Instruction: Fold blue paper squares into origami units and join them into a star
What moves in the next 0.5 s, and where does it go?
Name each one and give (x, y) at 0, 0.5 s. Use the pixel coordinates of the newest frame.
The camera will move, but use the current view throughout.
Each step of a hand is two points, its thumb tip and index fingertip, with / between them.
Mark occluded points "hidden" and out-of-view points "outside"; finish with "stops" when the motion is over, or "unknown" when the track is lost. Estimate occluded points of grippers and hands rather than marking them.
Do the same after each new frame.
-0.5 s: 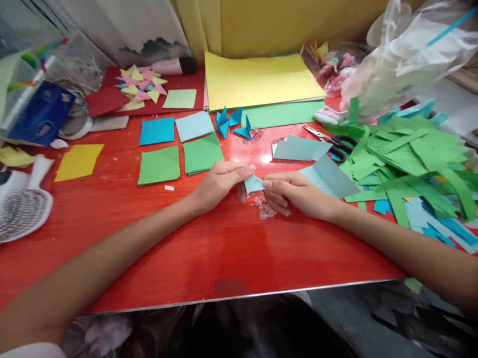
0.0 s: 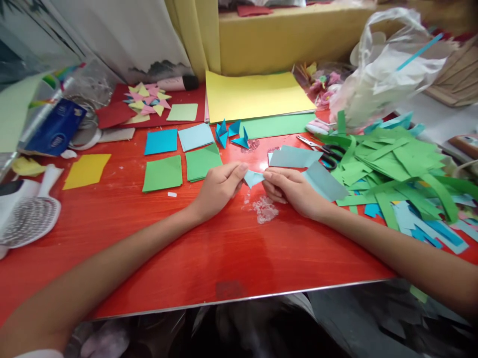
folded light blue origami unit: (253, 178) (234, 140)
left hand: (247, 163)/(238, 187) (232, 153)/(243, 154)

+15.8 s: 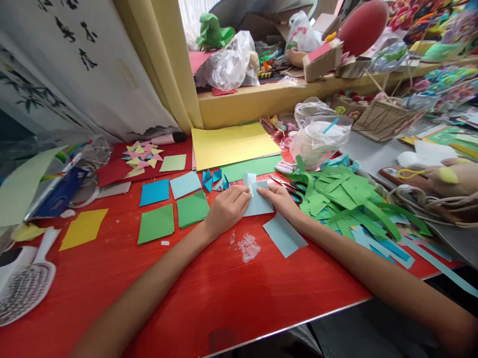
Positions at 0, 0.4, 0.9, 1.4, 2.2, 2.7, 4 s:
left hand: (249, 199)/(252, 198) (250, 199)/(252, 198) (251, 200)/(252, 199) (252, 201)/(254, 199) (248, 194)/(248, 188) (249, 198)/(248, 186) (246, 189)/(243, 198)
right hand: (255, 188)/(255, 196) (255, 189)/(254, 195) (255, 191)/(255, 196) (253, 193)/(257, 196) (250, 199)/(248, 187) (258, 189)/(262, 184) (260, 193)/(248, 190)

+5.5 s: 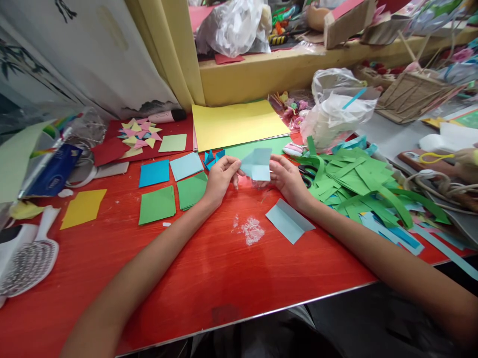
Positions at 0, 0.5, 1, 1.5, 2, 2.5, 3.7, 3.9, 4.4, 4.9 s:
light blue paper rectangle: (256, 164) (243, 158) (243, 156) (246, 155) (247, 150) (246, 150) (262, 182) (263, 181) (263, 183) (262, 159)
left hand: (243, 162)/(240, 167) (254, 176)/(251, 174) (234, 167)/(234, 155) (244, 174)/(249, 174) (243, 168)/(246, 166) (246, 167)/(245, 152) (252, 169)/(251, 170) (253, 171)/(252, 168) (255, 173)/(256, 170) (249, 170)/(247, 161)
right hand: (267, 165)/(264, 161) (262, 169)/(262, 173) (263, 168)/(261, 173) (265, 169)/(263, 168) (266, 168)/(263, 168) (264, 169)/(261, 170) (259, 176)/(257, 178) (265, 172)/(258, 164) (267, 173)/(255, 175) (260, 171)/(258, 171)

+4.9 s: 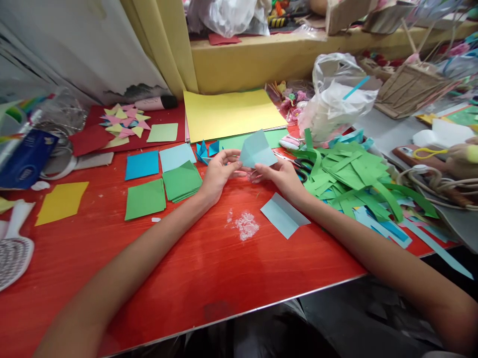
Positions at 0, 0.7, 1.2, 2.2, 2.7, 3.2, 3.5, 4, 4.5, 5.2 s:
light blue paper rectangle: (258, 151) (261, 154) (255, 155) (254, 159) (252, 158) (254, 160) (252, 157) (247, 165) (250, 170) (256, 176)
left hand: (244, 163)/(242, 153) (253, 166)/(255, 153) (250, 164)/(247, 168) (253, 173)/(245, 173) (251, 171)/(242, 171) (248, 170)/(247, 166) (244, 168)/(244, 161) (238, 160)/(235, 159) (240, 163)/(242, 163) (251, 176)/(252, 179)
right hand: (256, 163)/(253, 164) (259, 165)/(266, 171) (256, 164)/(255, 169) (251, 170)/(253, 173) (252, 172)/(251, 175) (246, 177)/(250, 184) (250, 172)/(253, 177) (253, 164)/(257, 172) (255, 164)/(257, 172) (257, 165)/(254, 170)

